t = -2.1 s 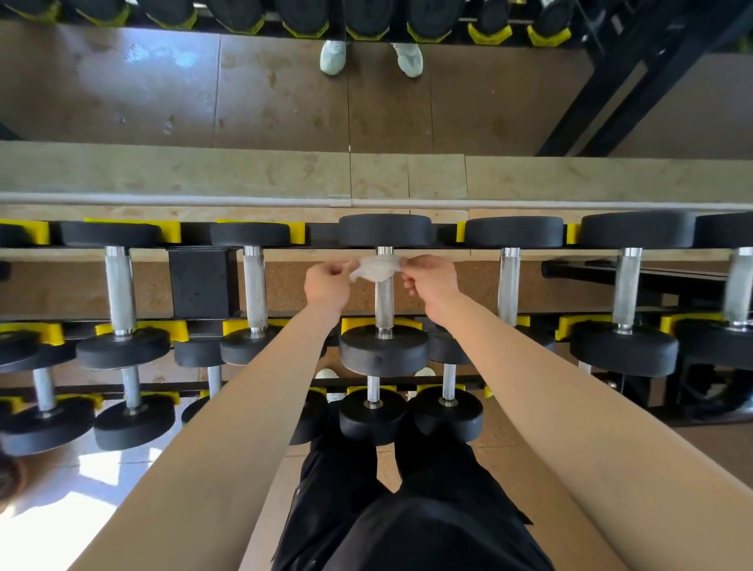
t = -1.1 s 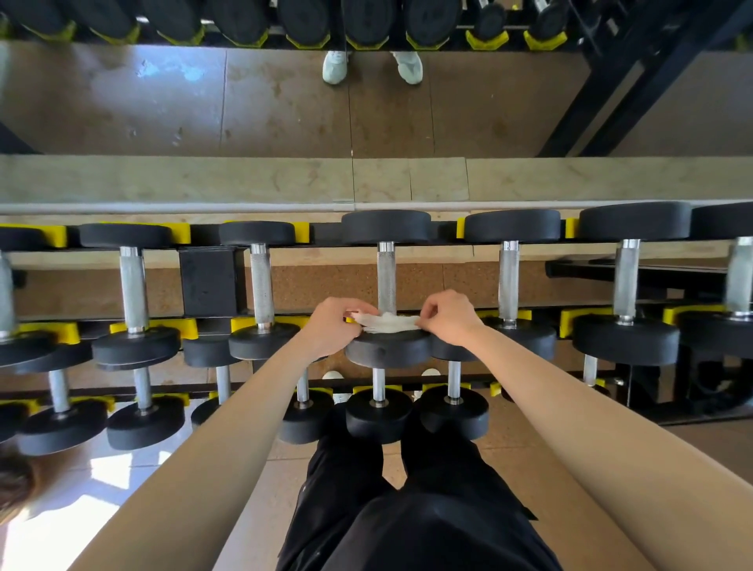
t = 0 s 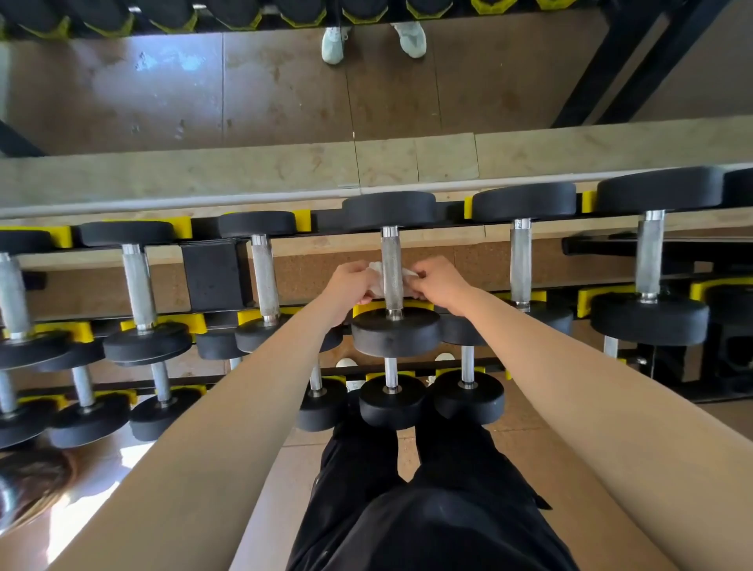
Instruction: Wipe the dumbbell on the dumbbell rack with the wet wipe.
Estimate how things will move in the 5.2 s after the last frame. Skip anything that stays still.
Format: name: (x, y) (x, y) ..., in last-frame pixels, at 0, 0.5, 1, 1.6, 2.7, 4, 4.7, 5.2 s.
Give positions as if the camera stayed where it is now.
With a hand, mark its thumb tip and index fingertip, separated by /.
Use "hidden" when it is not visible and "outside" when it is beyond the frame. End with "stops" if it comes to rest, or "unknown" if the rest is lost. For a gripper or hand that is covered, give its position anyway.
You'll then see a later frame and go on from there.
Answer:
white wet wipe: (381, 278) (374, 279) (402, 235) (410, 242) (374, 310) (371, 239) (476, 294) (511, 286)
left hand: (375, 276)/(379, 272) (357, 273)/(354, 291) (362, 241)/(373, 246) (366, 245)/(375, 241) (343, 307)/(337, 331) (339, 244)/(351, 251) (473, 311)/(471, 262) (496, 272)/(506, 271)
right hand: (404, 281)/(404, 287) (405, 280)/(409, 295) (425, 238)/(417, 236) (441, 242)/(431, 252) (402, 307)/(416, 323) (412, 241)/(408, 236) (500, 290)/(492, 292) (565, 333)/(557, 311)

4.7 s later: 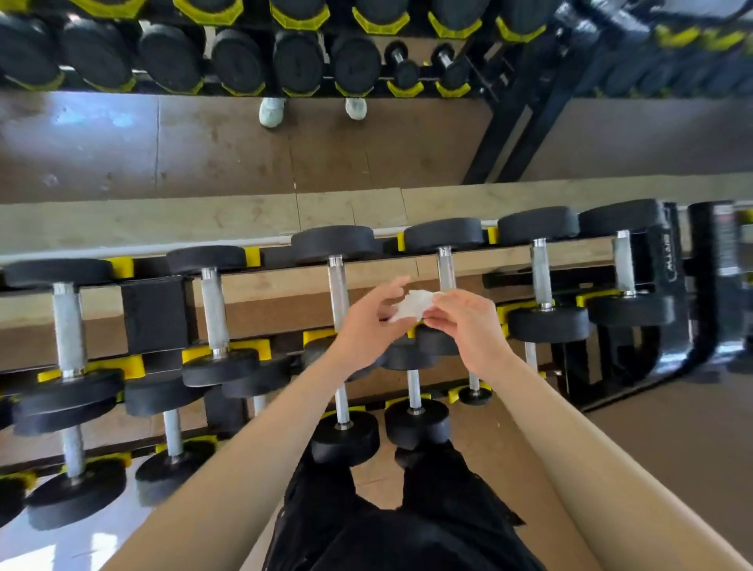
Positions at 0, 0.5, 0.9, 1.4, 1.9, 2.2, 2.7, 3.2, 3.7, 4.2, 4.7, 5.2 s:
white wet wipe: (414, 305) (442, 301) (454, 271) (464, 282) (461, 305) (472, 305) (456, 310) (456, 318) (445, 317) (444, 290) (456, 258) (450, 259)
left hand: (413, 319)/(408, 279) (429, 290)/(437, 289) (458, 269)/(451, 267) (462, 285)/(457, 282) (459, 301)/(451, 303) (474, 296)/(469, 302) (469, 311)/(460, 296) (439, 318)/(433, 316) (418, 309)/(411, 308) (418, 283)/(410, 285) (433, 257)/(431, 259) (428, 258)/(426, 258)
right hand: (433, 299)/(427, 302) (489, 337)/(481, 320) (497, 339)/(484, 320) (498, 336)/(483, 321) (498, 326)/(482, 321) (479, 319)/(472, 285) (469, 311)/(463, 305) (471, 312)/(472, 315) (466, 316)/(467, 317) (468, 284)/(470, 288) (482, 255)/(481, 260) (472, 249)/(467, 261)

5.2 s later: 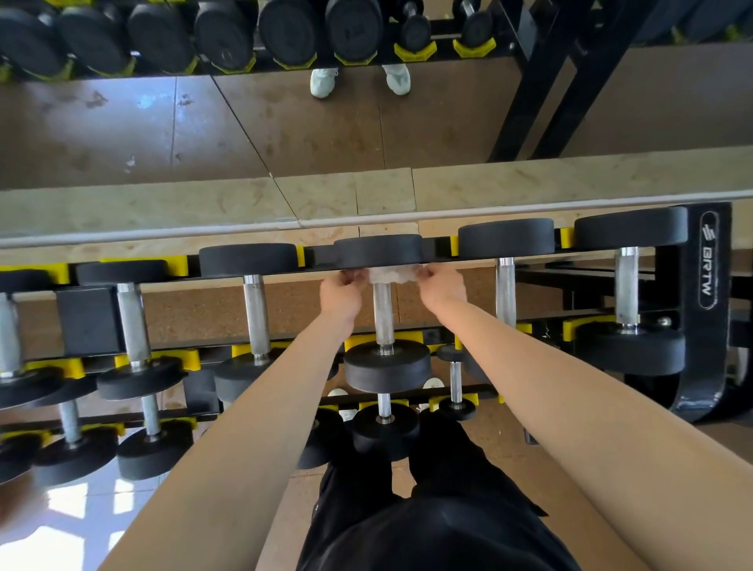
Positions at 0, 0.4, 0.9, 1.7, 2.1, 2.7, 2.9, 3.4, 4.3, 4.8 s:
white wet wipe: (392, 276) (386, 284) (390, 320) (388, 346) (340, 312) (393, 281) (387, 276) (393, 275) (398, 303) (394, 333)
left hand: (361, 275)/(363, 274) (358, 283)/(358, 282) (360, 324)/(358, 326) (353, 349)/(343, 352) (307, 298)/(305, 294) (360, 287)/(373, 287) (354, 278)/(358, 279) (357, 282)/(354, 282) (364, 314)/(363, 308) (359, 346)/(363, 337)
right hand: (418, 265)/(417, 277) (411, 276)/(407, 279) (414, 310)/(424, 329) (418, 340)/(429, 347) (410, 306)/(416, 317) (398, 293)/(400, 275) (391, 277)/(388, 279) (410, 278)/(411, 272) (418, 306)/(419, 298) (418, 328)/(416, 330)

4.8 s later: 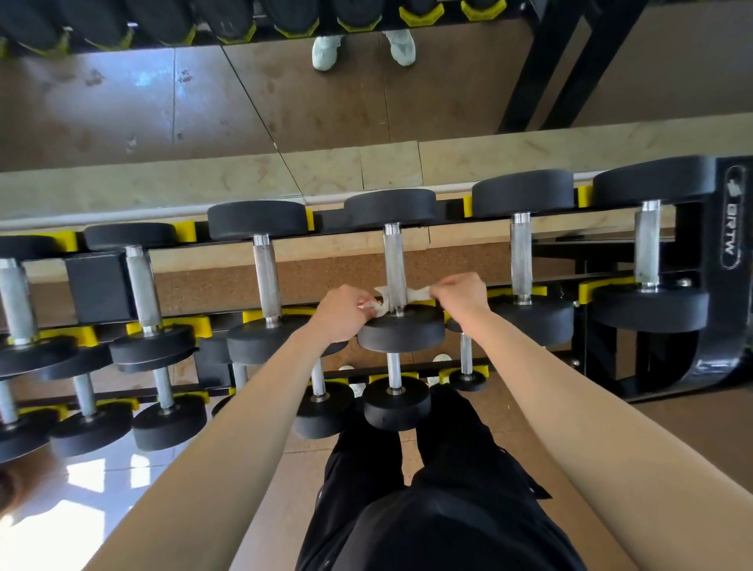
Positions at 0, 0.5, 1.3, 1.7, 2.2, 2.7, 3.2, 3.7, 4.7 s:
white wet wipe: (407, 295) (407, 296) (405, 236) (406, 238) (401, 277) (561, 268) (534, 260) (510, 251) (558, 281)
left hand: (372, 308)/(375, 300) (374, 296)/(374, 295) (367, 242)/(369, 243) (377, 245)/(375, 244) (384, 271)/(399, 271) (532, 325)/(521, 312) (540, 320)/(527, 309) (537, 320)/(520, 309) (555, 295)/(542, 258)
right hand: (431, 291)/(429, 293) (427, 294)/(427, 300) (426, 232)/(426, 228) (432, 236)/(435, 230) (412, 289)/(407, 277) (566, 277)/(569, 252) (539, 269)/(540, 277) (524, 264)/(506, 258) (570, 281)/(566, 277)

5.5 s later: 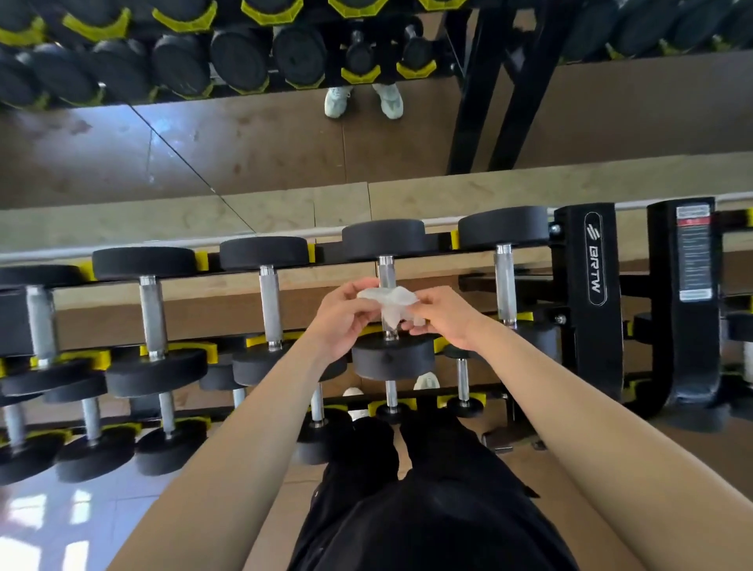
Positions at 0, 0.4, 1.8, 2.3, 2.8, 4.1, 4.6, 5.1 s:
white wet wipe: (392, 303) (396, 301) (393, 330) (385, 302) (382, 266) (396, 333) (397, 331) (353, 289)
left hand: (379, 305)/(382, 289) (371, 302)/(375, 302) (374, 330)/(367, 326) (357, 295)/(352, 293) (354, 264)/(355, 269) (370, 334)/(369, 330) (368, 330)/(366, 327) (325, 285)/(329, 286)
right hand: (403, 307)/(396, 304) (429, 293)/(424, 290) (412, 322)/(415, 323) (411, 299)/(415, 300) (409, 259)/(411, 262) (421, 324)/(431, 328) (421, 320)/(430, 324) (425, 292)/(417, 291)

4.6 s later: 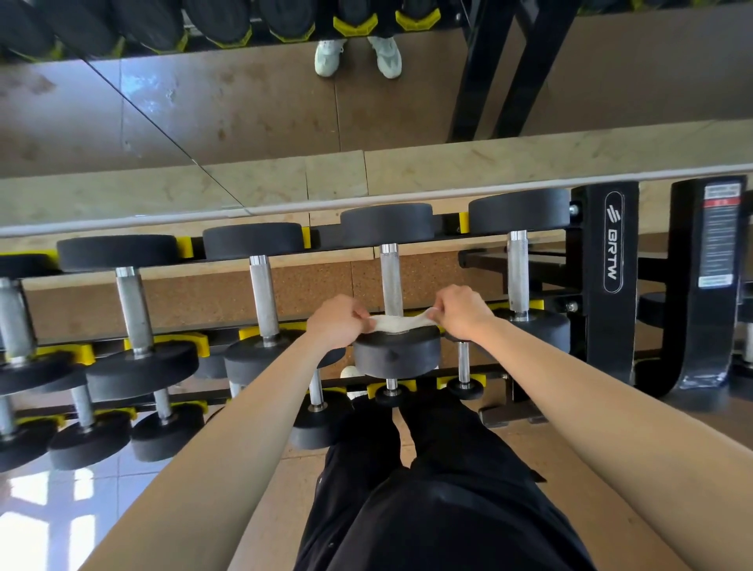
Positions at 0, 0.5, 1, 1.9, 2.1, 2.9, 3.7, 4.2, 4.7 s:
white wet wipe: (400, 323) (354, 279) (372, 297) (378, 315) (404, 302) (386, 271) (379, 254) (396, 287) (414, 316)
left hand: (370, 321)/(367, 318) (322, 275)/(327, 276) (372, 296)/(372, 289) (363, 313)/(360, 303) (375, 307)/(372, 301) (361, 266)/(366, 270) (350, 256)/(350, 258) (364, 295)/(363, 291) (383, 326)/(381, 323)
right hand: (426, 311)/(436, 315) (431, 282)/(423, 280) (403, 317)/(389, 288) (409, 320)/(411, 320) (431, 298)/(430, 301) (418, 269)/(414, 278) (415, 257)/(409, 260) (436, 286)/(429, 289) (450, 312)/(453, 326)

